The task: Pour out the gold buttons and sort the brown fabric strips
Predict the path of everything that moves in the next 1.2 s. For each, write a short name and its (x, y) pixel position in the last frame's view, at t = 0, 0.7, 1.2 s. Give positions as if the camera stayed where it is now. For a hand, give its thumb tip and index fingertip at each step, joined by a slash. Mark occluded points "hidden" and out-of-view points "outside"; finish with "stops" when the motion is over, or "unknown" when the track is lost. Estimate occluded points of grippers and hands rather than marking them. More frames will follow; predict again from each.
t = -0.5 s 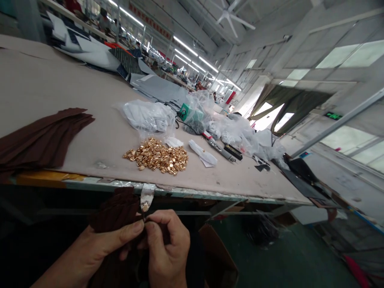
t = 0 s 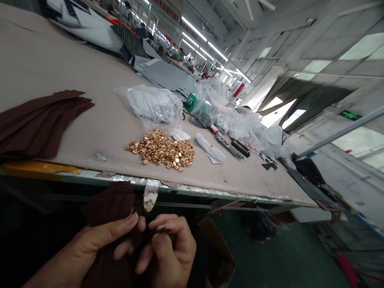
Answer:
left hand: (136, 217)/(132, 230) (143, 218)/(129, 234) (146, 216)/(131, 236)
right hand: (157, 231)/(155, 231) (154, 217)/(154, 229) (155, 215)/(155, 227)

